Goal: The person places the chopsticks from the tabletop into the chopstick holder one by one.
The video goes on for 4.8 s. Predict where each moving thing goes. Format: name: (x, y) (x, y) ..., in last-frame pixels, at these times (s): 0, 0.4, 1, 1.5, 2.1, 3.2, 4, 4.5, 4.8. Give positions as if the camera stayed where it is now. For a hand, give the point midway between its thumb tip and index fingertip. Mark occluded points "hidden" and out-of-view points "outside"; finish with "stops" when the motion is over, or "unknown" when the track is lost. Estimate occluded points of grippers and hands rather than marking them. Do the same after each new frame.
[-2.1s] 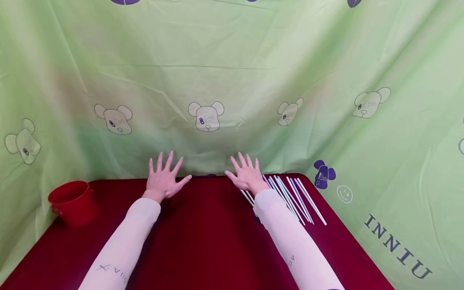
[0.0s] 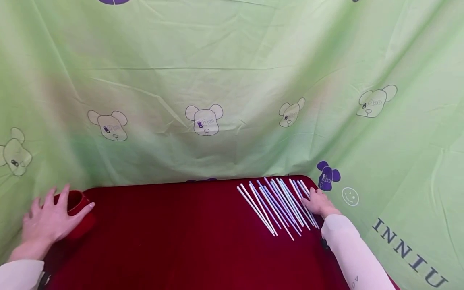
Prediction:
red cup-shaped holder: (75, 213) (76, 211) (74, 209) (73, 209) (75, 206) (155, 192) (212, 200) (222, 206) (222, 206)
pale yellow chopstick: (311, 197) (313, 199) (314, 200) (315, 200) (319, 195) (293, 177) (267, 169) (251, 160) (242, 164)
left hand: (80, 194) (66, 200) (64, 203) (65, 204) (71, 200) (160, 185) (219, 194) (227, 199) (227, 199)
right hand: (314, 194) (320, 196) (322, 199) (322, 198) (325, 192) (301, 171) (273, 163) (256, 156) (247, 159)

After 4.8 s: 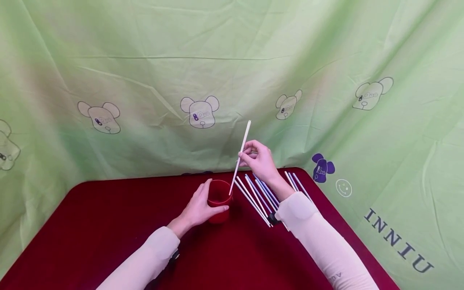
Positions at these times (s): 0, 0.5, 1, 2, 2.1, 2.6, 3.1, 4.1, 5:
pale yellow chopstick: (240, 158) (235, 163) (228, 172) (224, 181) (224, 182) (215, 182) stops
left hand: (223, 193) (219, 196) (215, 196) stops
right hand: (245, 152) (240, 158) (233, 166) (228, 178) (228, 179) (239, 172) (269, 173) (311, 188) (318, 196)

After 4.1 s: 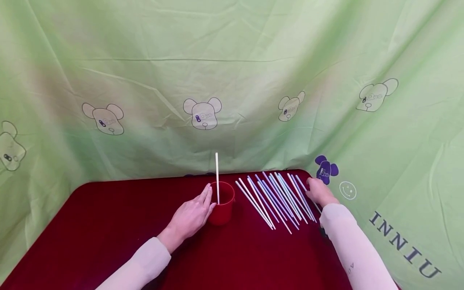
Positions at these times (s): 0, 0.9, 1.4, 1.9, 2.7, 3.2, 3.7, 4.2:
light blue chopstick: (311, 198) (313, 200) (313, 197) (309, 188) (284, 169) (269, 162) (251, 158) (240, 164)
right hand: (314, 190) (321, 199) (319, 197) (314, 188) (289, 168) (273, 161) (255, 156) (244, 164)

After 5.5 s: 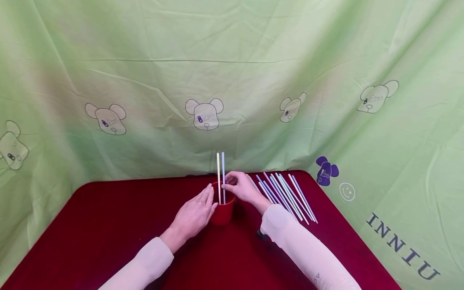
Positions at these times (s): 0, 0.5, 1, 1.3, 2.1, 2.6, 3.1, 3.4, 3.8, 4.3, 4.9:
periwinkle blue chopstick: (305, 199) (305, 199) (305, 199) (305, 199) (305, 199) (305, 198) (307, 199) (310, 200) (310, 199) (311, 196) (299, 186)
right hand: (227, 185) (242, 180) (270, 178) (286, 180) (308, 190) (311, 192) (315, 195) (317, 197) (317, 195) (317, 193) (304, 179)

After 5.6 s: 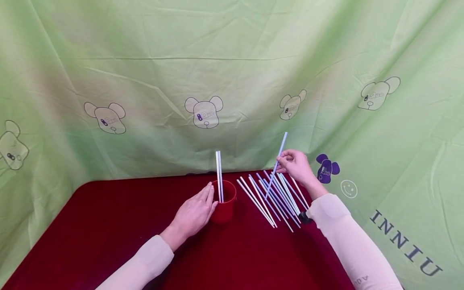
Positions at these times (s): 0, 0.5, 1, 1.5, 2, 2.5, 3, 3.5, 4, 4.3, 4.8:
periwinkle blue chopstick: (276, 167) (256, 158) (245, 164) (236, 172) (229, 180) (226, 182) (223, 182) stops
right hand: (283, 159) (264, 151) (251, 159) (241, 169) (232, 178) (230, 179) (226, 180) (228, 180) (252, 174) (269, 175) (291, 182)

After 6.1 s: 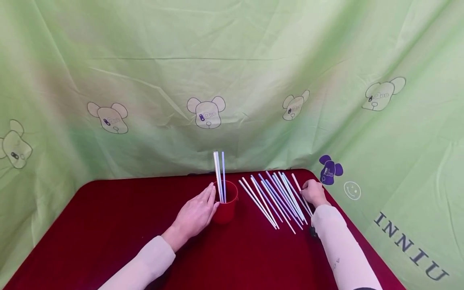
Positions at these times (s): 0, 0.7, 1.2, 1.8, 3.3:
pale yellow chopstick: (304, 197) (306, 197) (304, 191) (291, 184) (244, 165)
right hand: (308, 192) (310, 192) (308, 183) (296, 174) (253, 157)

